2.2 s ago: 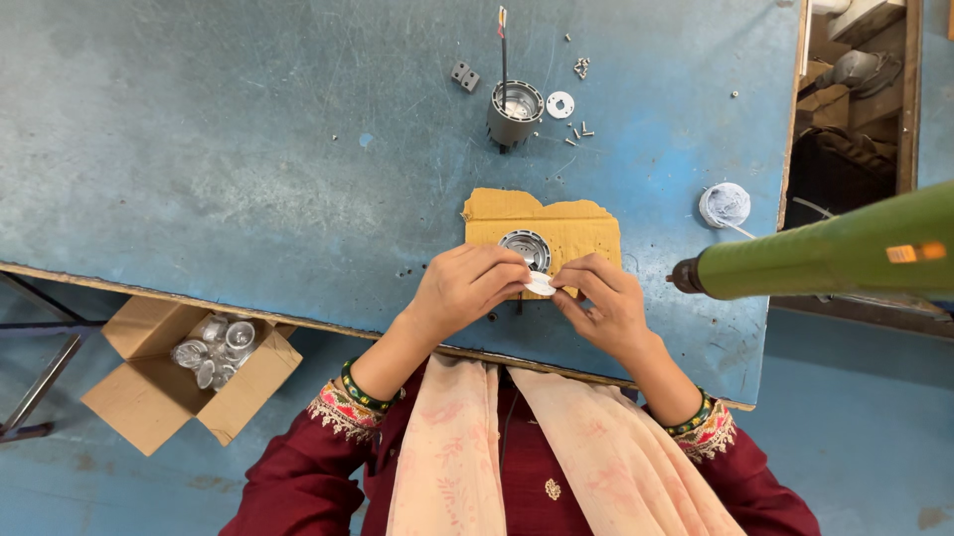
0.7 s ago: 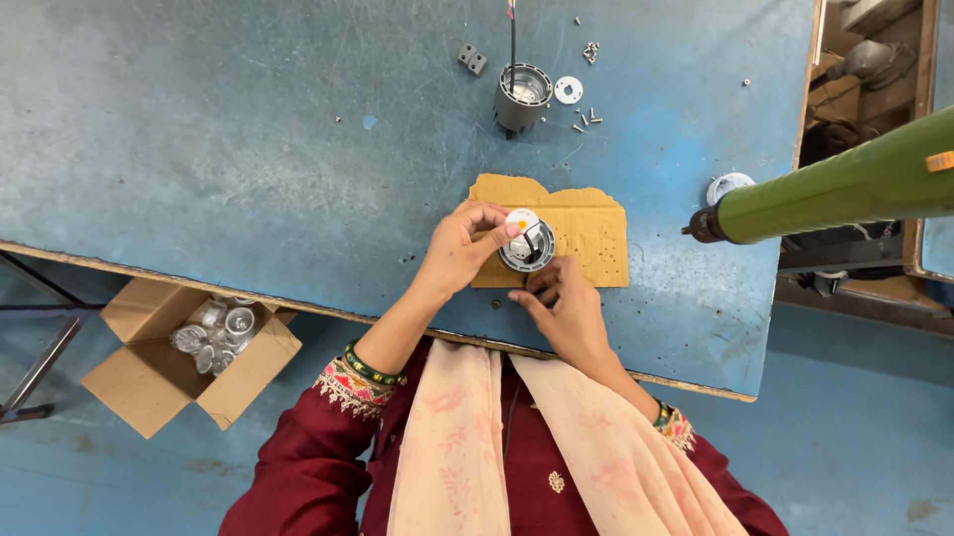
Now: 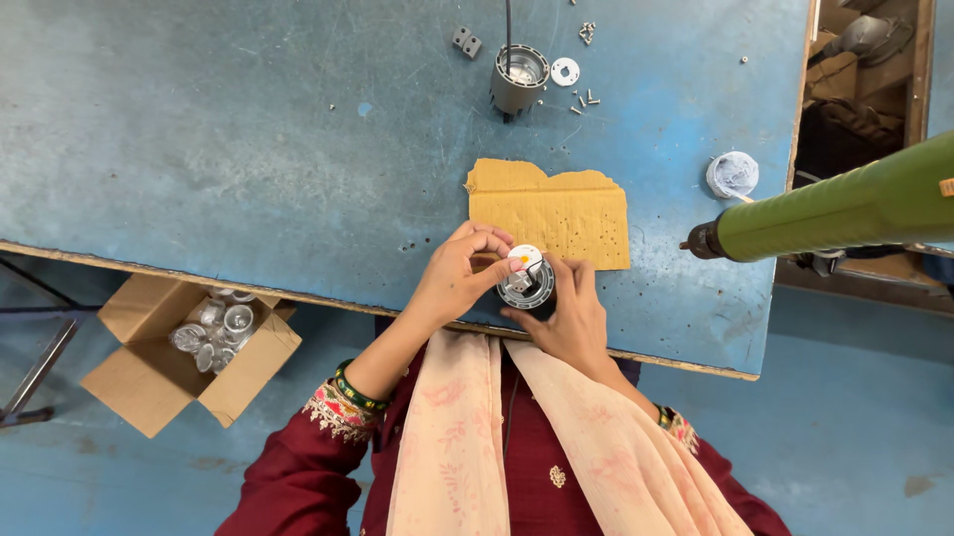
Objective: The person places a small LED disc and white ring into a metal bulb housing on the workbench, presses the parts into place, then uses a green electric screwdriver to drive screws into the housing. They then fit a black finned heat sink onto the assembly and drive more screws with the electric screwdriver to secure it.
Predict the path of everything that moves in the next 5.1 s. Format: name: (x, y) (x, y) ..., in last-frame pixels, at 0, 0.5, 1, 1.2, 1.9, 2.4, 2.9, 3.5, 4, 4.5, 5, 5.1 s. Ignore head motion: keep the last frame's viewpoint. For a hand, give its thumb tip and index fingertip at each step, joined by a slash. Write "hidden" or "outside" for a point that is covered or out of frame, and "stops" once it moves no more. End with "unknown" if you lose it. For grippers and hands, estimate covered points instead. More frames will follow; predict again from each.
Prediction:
round metal bulb housing: (529, 286) (535, 279) (539, 274) (544, 272) (545, 269) (549, 276) (556, 285) (555, 285) (555, 285) (560, 290) stops
white ring with LED disc: (525, 259) (533, 275) (537, 269) (543, 268) (540, 268) (549, 275) (553, 283) (554, 288) (554, 285) (557, 293) stops
left hand: (517, 263)/(511, 259) (525, 285)/(509, 275) (533, 274)/(515, 270) (537, 273)/(519, 271) (542, 277)/(525, 259) (536, 319)/(542, 280) (531, 315)/(543, 286) (529, 311)/(543, 286) (537, 315)/(547, 284) (535, 313)/(549, 298) stops
right hand: (510, 311)/(549, 255) (515, 298)/(560, 257) (519, 294)/(565, 250) (529, 300)/(560, 262) (542, 302)/(551, 262) (544, 309)/(571, 267) (558, 326)/(583, 287) (552, 321)/(563, 290) (554, 320)/(565, 291) (553, 326)/(587, 274) (555, 331)/(583, 283) (555, 331)/(583, 283)

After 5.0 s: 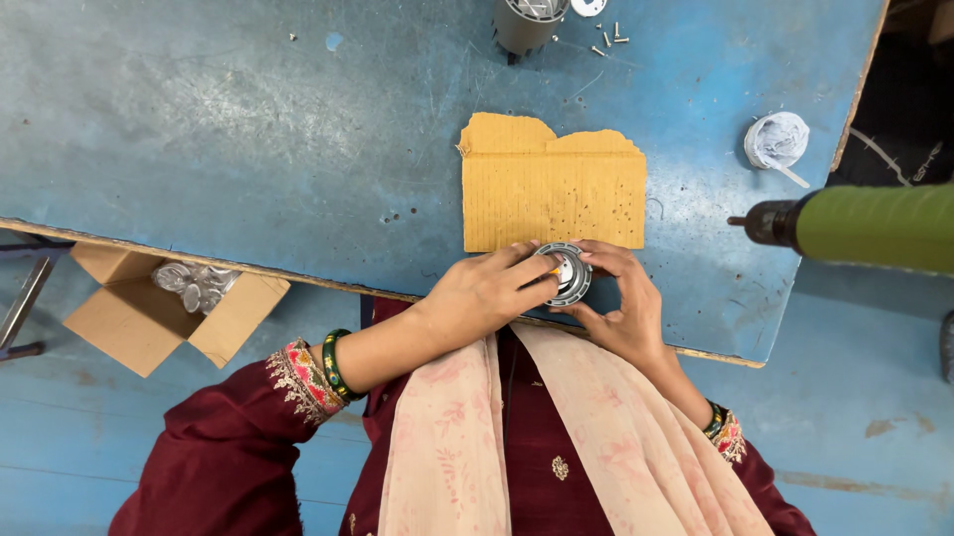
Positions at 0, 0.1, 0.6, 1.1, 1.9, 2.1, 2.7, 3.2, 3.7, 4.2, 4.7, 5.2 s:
left hand: (531, 290)/(554, 276) (531, 291)/(553, 277) (528, 288)/(551, 272) (527, 278)/(561, 245) (527, 286)/(562, 251) (527, 289)/(561, 252) (528, 289)/(561, 257) (525, 300)/(552, 274) (527, 290)/(561, 259) (536, 285)/(573, 257) (531, 285)/(556, 270) (528, 292)/(540, 285)
right hand: (553, 303)/(587, 256) (553, 303)/(587, 256) (554, 301)/(589, 259) (562, 304)/(572, 276) stops

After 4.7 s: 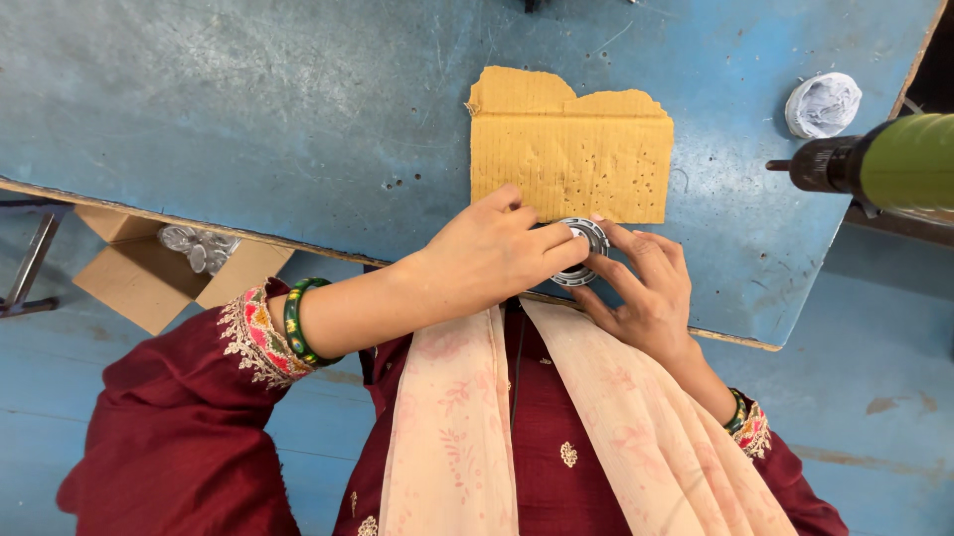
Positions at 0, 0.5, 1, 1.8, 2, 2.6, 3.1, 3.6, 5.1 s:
left hand: (541, 259)/(568, 244) (538, 266)/(550, 259) (542, 270)/(556, 256) (549, 266)/(562, 259) (547, 265)/(564, 255) (539, 263)/(556, 254) (542, 266)/(557, 260) (550, 263)/(591, 234) (545, 263)/(576, 244)

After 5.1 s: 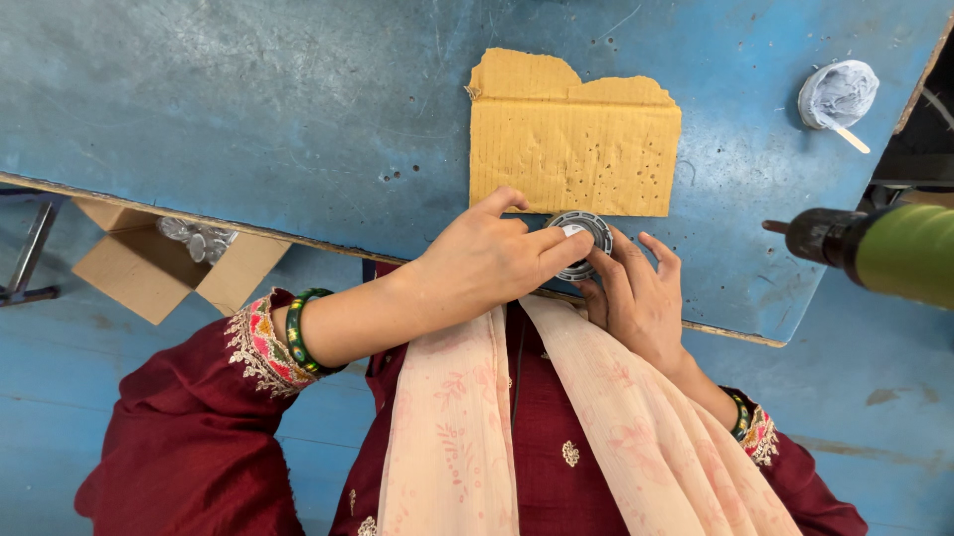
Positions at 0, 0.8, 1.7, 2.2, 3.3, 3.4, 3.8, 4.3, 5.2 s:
round metal bulb housing: (578, 246) (578, 246) (578, 244) (579, 238) (577, 236) (576, 236) (581, 233) (584, 232) (591, 226)
white ring with LED disc: (574, 237) (575, 240) (577, 241) (578, 235) (577, 233) (578, 233) (581, 233) (582, 229) (589, 223)
green electric screwdriver: (872, 247) (872, 247) (872, 247) (872, 247) (872, 247) (872, 247) (872, 247) (872, 247) (903, 177)
left hand: (546, 257)/(578, 238) (541, 278)/(569, 260) (550, 264)/(565, 250) (551, 257)/(567, 246) (549, 252)/(565, 241) (549, 250)/(567, 239) (554, 247)/(567, 239) (555, 244)/(571, 235) (562, 232)/(576, 227)
right hand: (588, 277)/(590, 249) (588, 278)/(589, 245) (647, 219)/(694, 185) outside (619, 221)/(618, 213) (608, 228)/(604, 219) (602, 227)/(585, 221) (647, 219)/(645, 207) (914, 207)/(896, 148)

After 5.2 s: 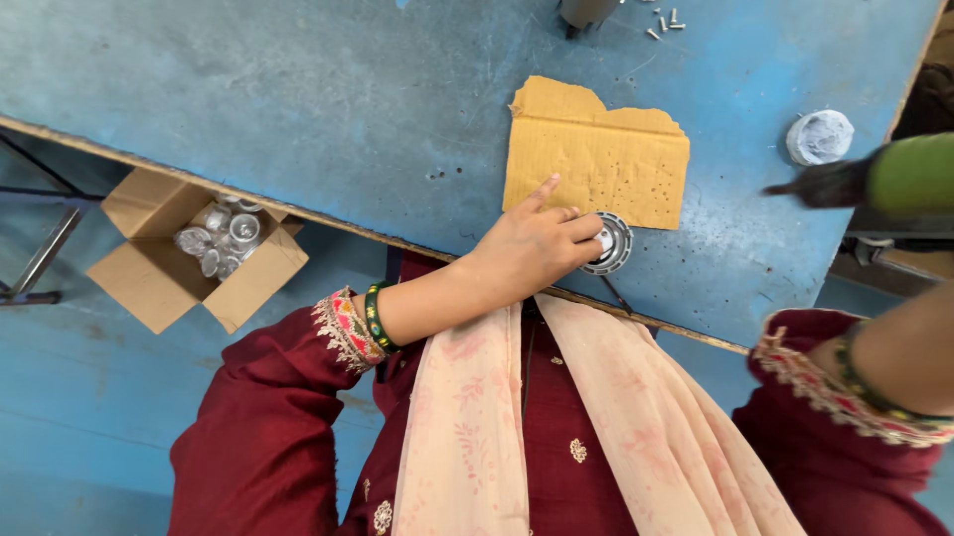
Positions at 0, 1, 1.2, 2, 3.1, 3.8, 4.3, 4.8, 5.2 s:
round metal bulb housing: (604, 244) (605, 243) (606, 244) (606, 241) (593, 225) (594, 228) (591, 228) (591, 222) (578, 228)
white ring with LED disc: (602, 241) (605, 242) (606, 242) (606, 240) (591, 223) (592, 226) (589, 226) (588, 221) (575, 227)
green electric screwdriver: (879, 179) (810, 202) (806, 205) (793, 216) (866, 263) (881, 150) stops
left hand: (577, 249)/(590, 244) (579, 257)/(594, 249) (581, 255)/(596, 248) (581, 250)/(594, 248) (576, 271)/(586, 198) (579, 261)/(576, 226) (563, 263)/(563, 210) (558, 247)/(572, 204) (567, 275)/(567, 184)
right hand: (891, 221)/(872, 178) (926, 277)/(810, 148) (920, 284)/(801, 153) (897, 303)/(782, 166) (879, 315)/(927, 225) (580, 270)/(608, 237) (593, 276)/(608, 242) (577, 262)/(601, 238) (579, 276)/(607, 200)

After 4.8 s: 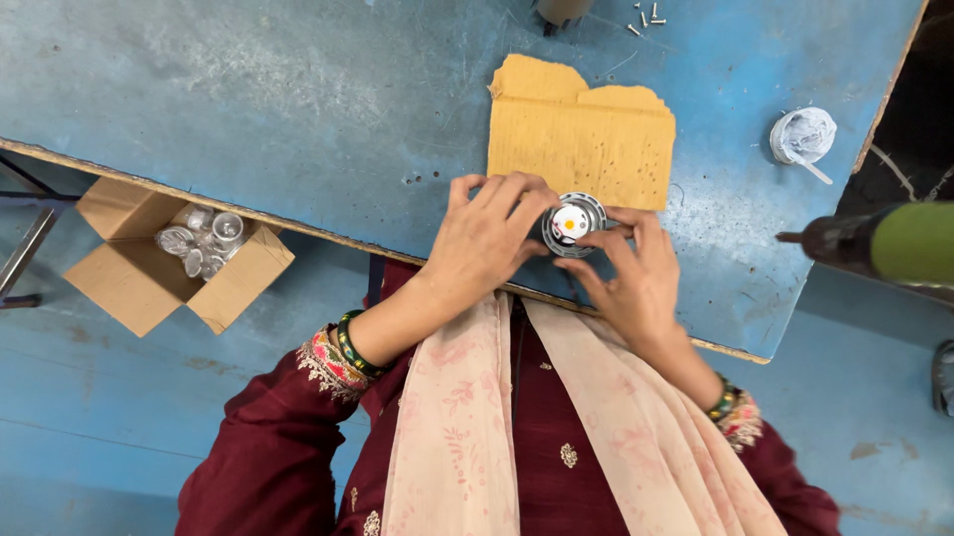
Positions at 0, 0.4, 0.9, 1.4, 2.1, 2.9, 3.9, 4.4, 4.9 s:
round metal bulb housing: (572, 225) (560, 230) (552, 230) stops
white ring with LED disc: (569, 223) (557, 229) (550, 229) stops
green electric screwdriver: (879, 244) (879, 244) (879, 244) (879, 244) (879, 244) outside (905, 232) (890, 235) (880, 243)
left hand: (541, 248)/(554, 205) (551, 276)/(549, 184) (529, 284)/(544, 237) (537, 266)/(540, 215) (523, 222)/(511, 156) (614, 1)/outside (597, 180)/(603, 145) (600, 184)/(609, 148) (603, 188)/(611, 149)
right hand: (562, 262)/(585, 237) (564, 276)/(590, 199) (549, 268)/(589, 209) (560, 272)/(572, 240) (614, 271)/(633, 241) outside outside/(890, 202) outside/(885, 209) outside/(889, 208)

